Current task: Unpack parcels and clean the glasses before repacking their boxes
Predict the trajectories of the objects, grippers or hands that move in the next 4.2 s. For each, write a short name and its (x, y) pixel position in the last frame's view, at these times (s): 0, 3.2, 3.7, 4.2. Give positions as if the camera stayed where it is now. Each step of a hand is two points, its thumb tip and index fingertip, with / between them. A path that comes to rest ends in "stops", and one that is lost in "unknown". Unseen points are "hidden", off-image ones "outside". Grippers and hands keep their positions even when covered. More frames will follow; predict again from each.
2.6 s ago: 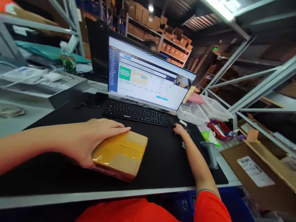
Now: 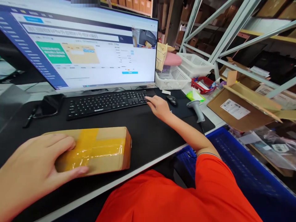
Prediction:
taped brown cardboard box: (90, 151) hidden hidden (34, 159)
black utility knife: hidden hidden (154, 93) (149, 98)
right hand: (145, 103)/(141, 101) (136, 106)/(134, 103) (154, 98)/(157, 99) (86, 126)/(81, 124)

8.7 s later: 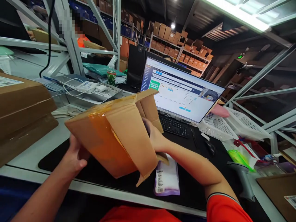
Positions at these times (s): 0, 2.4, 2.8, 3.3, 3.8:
taped brown cardboard box: (118, 136) hidden hidden (145, 115) (145, 115)
purple and white plastic packet: (167, 176) (170, 169) (149, 153) (125, 135) (125, 135)
blue glasses box: hidden (192, 152) (195, 153) (162, 133) (166, 139)
left hand: (87, 162)/(88, 125) (162, 168)/(151, 168) unknown
right hand: (130, 157)/(135, 118) (194, 174)/(204, 154) (197, 173)/(212, 153) (165, 162)/(174, 142) (176, 153)/(172, 136)

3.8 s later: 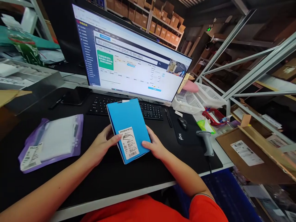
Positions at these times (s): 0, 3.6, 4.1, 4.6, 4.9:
blue glasses box: (129, 129) hidden hidden (128, 138) (137, 137)
black zippered glasses case: hidden (147, 127) (177, 141) (179, 139) (179, 139)
right hand: (140, 143)/(139, 122) (151, 131)/(149, 109) (171, 129)/(177, 126) (136, 174)/(138, 153) (128, 170)/(135, 157)

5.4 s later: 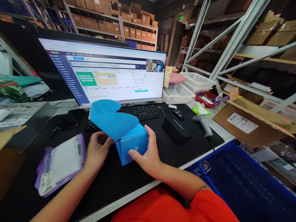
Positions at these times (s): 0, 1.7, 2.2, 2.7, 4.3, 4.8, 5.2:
blue glasses box: (127, 137) (88, 150) stops
black zippered glasses case: (176, 129) (176, 129) (174, 117) (137, 127) (124, 128) (132, 135) (131, 137)
right hand: (122, 158)/(142, 129) (120, 157)/(110, 153) (176, 133)/(183, 116) (142, 145)/(148, 116) (136, 119)/(144, 129) (126, 107)/(127, 116) (144, 135)/(140, 129)

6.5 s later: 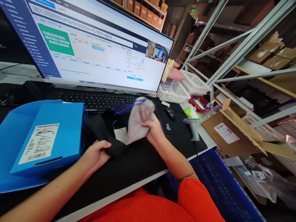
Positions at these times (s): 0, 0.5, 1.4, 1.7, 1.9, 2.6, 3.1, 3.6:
black zippered glasses case: (109, 133) (122, 128) hidden hidden hidden hidden hidden hidden
gray pouch with blue drawstring: (140, 119) (158, 115) (117, 119) (100, 134) (93, 130) (112, 123) (96, 125) (98, 121)
left hand: (113, 144)/(116, 128) (123, 135)/(119, 127) (109, 134)/(110, 107) (86, 128)/(99, 120) (89, 126)/(100, 118) (77, 125)/(85, 121) (82, 127)/(93, 125) (92, 124)/(86, 122)
right hand: (142, 123)/(145, 112) (153, 114)/(147, 115) (124, 118)/(117, 108) (119, 131)/(114, 115) (126, 124)/(123, 107) (128, 116)/(120, 123) (106, 126)/(108, 129) (112, 124)/(95, 117)

